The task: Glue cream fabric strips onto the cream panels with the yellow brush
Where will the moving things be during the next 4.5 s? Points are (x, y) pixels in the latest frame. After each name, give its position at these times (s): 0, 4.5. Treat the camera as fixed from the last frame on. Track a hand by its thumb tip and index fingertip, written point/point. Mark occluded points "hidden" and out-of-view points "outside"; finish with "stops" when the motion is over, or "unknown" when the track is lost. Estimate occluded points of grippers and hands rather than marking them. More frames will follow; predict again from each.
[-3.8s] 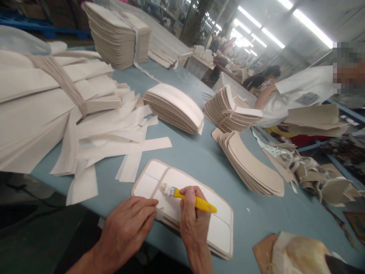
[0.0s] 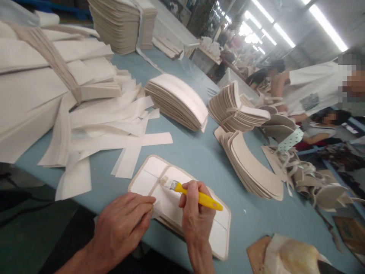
cream fabric strip: (155, 211) (149, 243)
yellow glue brush: (192, 194) outside
left hand: (148, 206)/(153, 211) (162, 232)/(147, 232)
right hand: (192, 180)/(182, 191) outside

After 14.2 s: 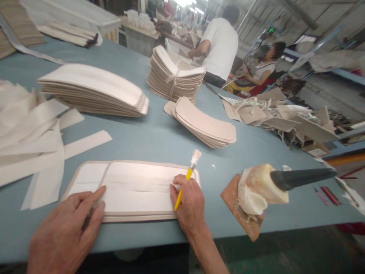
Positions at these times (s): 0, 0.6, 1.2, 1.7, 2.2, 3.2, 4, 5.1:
cream fabric strip: (140, 185) (149, 184) (153, 185) (158, 182) (157, 186) (150, 186) stops
yellow glue brush: (186, 180) (205, 186) (209, 189) (215, 192) (217, 192) (212, 194) (212, 192) (211, 190)
left hand: (98, 205)/(102, 187) (99, 204)/(102, 188) (107, 209)/(103, 184) (150, 220)/(153, 182) (162, 216)/(175, 183) (161, 225)/(177, 191) (170, 231)/(186, 195) (171, 235)/(180, 185)
right hand: (177, 185)/(173, 185) (190, 190)/(191, 188) (197, 193)/(195, 190) (205, 194)/(202, 190) (208, 194)/(205, 189) (202, 194)/(201, 191) (196, 190)/(201, 189) (197, 194)/(198, 190)

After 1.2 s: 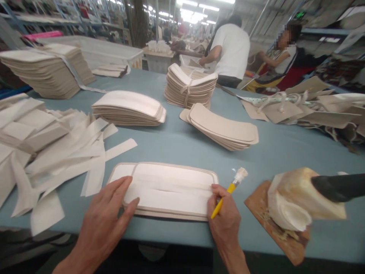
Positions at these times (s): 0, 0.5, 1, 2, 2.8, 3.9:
yellow glue brush: (229, 193) (236, 196) (238, 197) (233, 198) (233, 197) (232, 195)
left hand: (135, 200)/(133, 180) (170, 217)/(171, 180) (181, 215)/(191, 182) (181, 225)/(194, 192) (189, 232)/(204, 197) (190, 235)/(197, 186)
right hand: (216, 196)/(213, 192) (224, 198)/(220, 193) (228, 198)/(223, 192) (221, 198)/(220, 195) (214, 193)/(220, 192) (216, 198)/(218, 194)

